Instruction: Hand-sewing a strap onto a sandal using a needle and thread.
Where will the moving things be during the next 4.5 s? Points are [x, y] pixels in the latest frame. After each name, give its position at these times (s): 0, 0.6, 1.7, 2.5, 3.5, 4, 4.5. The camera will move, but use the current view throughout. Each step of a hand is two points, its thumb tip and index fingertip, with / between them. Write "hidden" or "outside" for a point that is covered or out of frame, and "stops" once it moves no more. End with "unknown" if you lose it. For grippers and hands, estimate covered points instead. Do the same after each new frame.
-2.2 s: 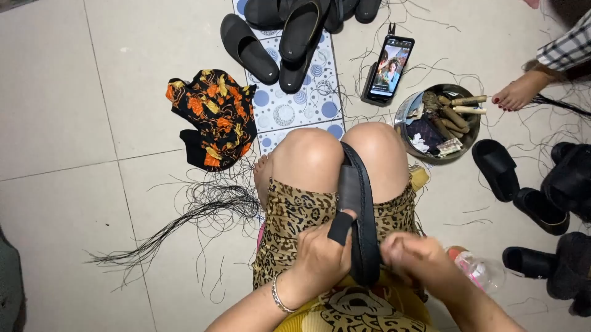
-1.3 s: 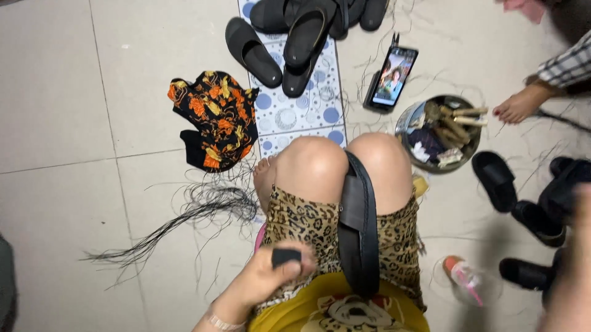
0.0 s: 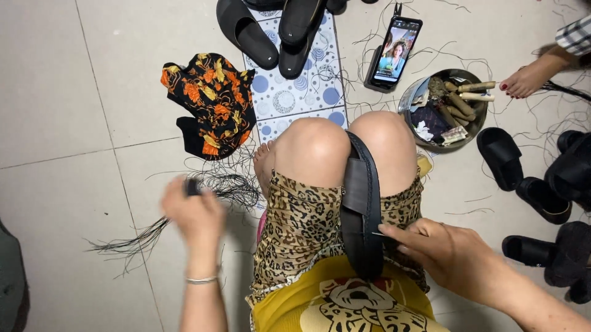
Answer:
wooden-handled sewing awl: [392, 239] [382, 229] [381, 230] [378, 232] [435, 237] [401, 259] hidden
left hand: [207, 191]/[190, 180] [378, 242]/[359, 186] [362, 260]/[359, 257] [355, 271]/[349, 269] [354, 224]/[356, 195] [334, 228]/[329, 214] [296, 269]/[291, 278]
right hand: [408, 251]/[385, 228] [401, 239]/[392, 223] [389, 241]/[393, 236] [382, 240]/[384, 231] [424, 248]/[408, 229] [387, 264]/[371, 255] [561, 183]/[570, 175]

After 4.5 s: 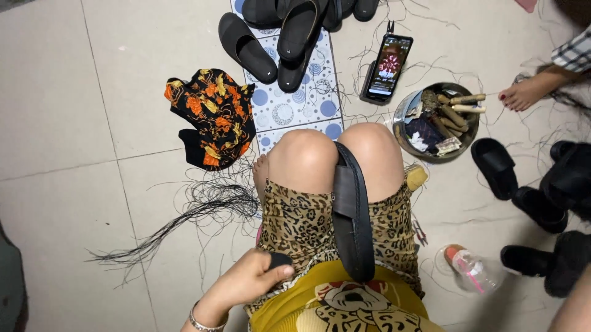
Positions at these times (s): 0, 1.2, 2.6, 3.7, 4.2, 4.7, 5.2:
wooden-handled sewing awl: hidden hidden [371, 221] [413, 257] [413, 245] [413, 233] [412, 221]
black sewing thread: hidden hidden hidden hidden [441, 179] [270, 211] [397, 182]
left hand: [293, 268]/[288, 277] [162, 204]/[158, 209] [288, 209]/[290, 204] [337, 222]/[339, 208] [312, 240]/[314, 228] [239, 214]/[258, 210] [242, 187]/[252, 188]
right hand: [558, 178]/[565, 169] [419, 233]/[399, 205] [382, 232]/[382, 224] [397, 248]/[394, 264] [491, 169]/[495, 164] [400, 236]/[388, 219] [411, 195]/[402, 215]

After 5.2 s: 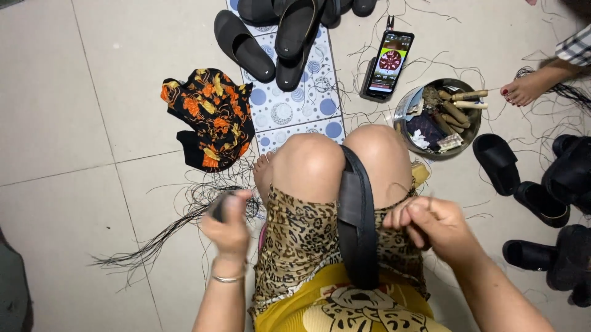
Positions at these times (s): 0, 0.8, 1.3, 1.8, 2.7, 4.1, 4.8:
black slide sandal: [356, 216] [363, 205] [358, 236] [358, 229] [358, 231] [360, 230] [364, 230]
wooden-handled sewing awl: [417, 231] [401, 209] [419, 239] [383, 254] [382, 252] [437, 254] [412, 257]
left hand: [244, 197]/[254, 198] [268, 207]/[253, 198] [350, 247]/[353, 215] [368, 275]/[356, 214] [359, 266]/[356, 261] [352, 253]/[356, 228] [359, 251]/[353, 224]
right hand: [416, 205]/[407, 224] [381, 217]/[400, 168] [395, 239]/[404, 196] [402, 268]/[382, 251] [380, 255]/[380, 242] [421, 266]/[407, 248] [390, 262]/[386, 260]

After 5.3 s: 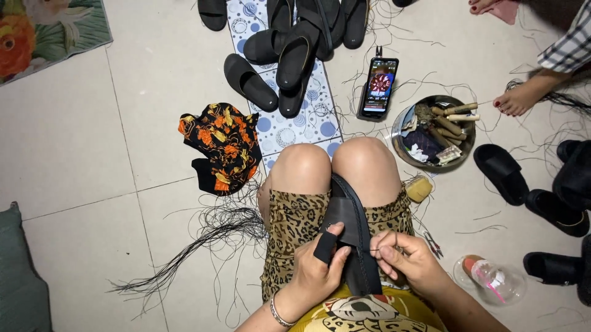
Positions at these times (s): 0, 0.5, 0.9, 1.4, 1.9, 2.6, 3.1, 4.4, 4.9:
black slide sandal: [351, 234] [347, 230] [347, 230] [347, 230] [347, 230] [347, 230] [354, 224] [354, 218] [339, 226]
wooden-handled sewing awl: [397, 254] [391, 266] hidden hidden hidden [382, 249] [381, 246] [338, 217] [338, 217]
clear plastic drink cup: [491, 279] [491, 279] [491, 279] [491, 279] hidden hidden hidden [477, 279] [466, 266]
pink plastic spoon: [490, 286] [490, 286] [490, 286] hidden hidden hidden hidden [491, 288] outside
left hand: [345, 247]/[339, 226] [330, 253]/[325, 225] [305, 274]/[298, 282] [237, 213]/[250, 225] [319, 248]/[321, 242] [340, 250]/[300, 197] [370, 263]/[348, 210] [367, 250]/[350, 195] [355, 257]/[335, 202]
right hand: [382, 250]/[383, 261] [371, 269]/[356, 263] [551, 167]/[552, 169] [390, 265]/[385, 264] [392, 224]/[389, 235] [400, 261]/[372, 245] [385, 249]/[380, 235] [481, 296]/[482, 289] [542, 299]/[543, 270]

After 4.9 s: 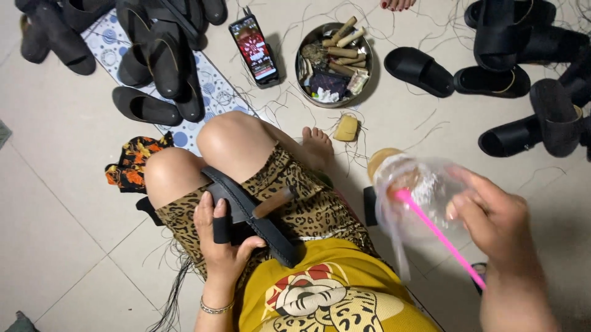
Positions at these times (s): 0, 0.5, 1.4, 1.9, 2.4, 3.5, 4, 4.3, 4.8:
black slide sandal: [248, 217] [249, 219] [246, 218] [246, 219] [247, 220] [235, 217] [233, 217] stops
clear plastic drink cup: [414, 192] [412, 273] [408, 281] [404, 277] [408, 278] [459, 175] [451, 173] stops
pink plastic spoon: [440, 236] [424, 295] [415, 298] [413, 294] [413, 293] [438, 167] [436, 191] [427, 180] [424, 172]
left hand: [269, 238]/[224, 200] [267, 240]/[224, 203] [266, 240]/[223, 203] [266, 240]/[221, 203] [265, 241]/[221, 205] [257, 238]/[211, 202] [253, 238]/[206, 201] [253, 235]/[208, 199] [249, 235]/[202, 200]
right hand: [458, 200]/[451, 171] [490, 306]/[465, 253] [478, 302]/[454, 254] [478, 304]/[462, 258] [478, 305]/[463, 257] [461, 186]/[475, 178] [442, 201]/[454, 194] [428, 188]/[431, 179] [420, 184]/[422, 178]

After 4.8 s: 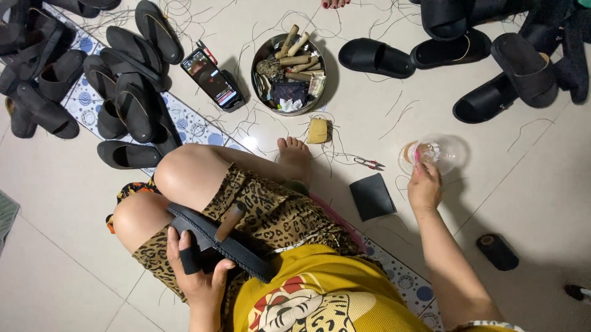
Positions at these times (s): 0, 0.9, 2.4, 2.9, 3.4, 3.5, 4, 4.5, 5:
pink plastic spoon: [417, 157] [441, 171] [421, 157] [428, 158] [429, 159] [431, 161] [411, 148] [420, 155] [416, 162]
left hand: [236, 258]/[186, 234] [231, 260]/[183, 235] [229, 261]/[181, 238] [229, 261]/[180, 238] [228, 262]/[180, 238] stops
right hand: [416, 170]/[417, 163] [464, 175]/[457, 173] [428, 165]/[430, 155] [442, 165]/[441, 159] [441, 159]/[437, 158] [448, 164]/[443, 163] [413, 158]/[412, 148] [427, 165]/[428, 157] [431, 169]/[428, 163]

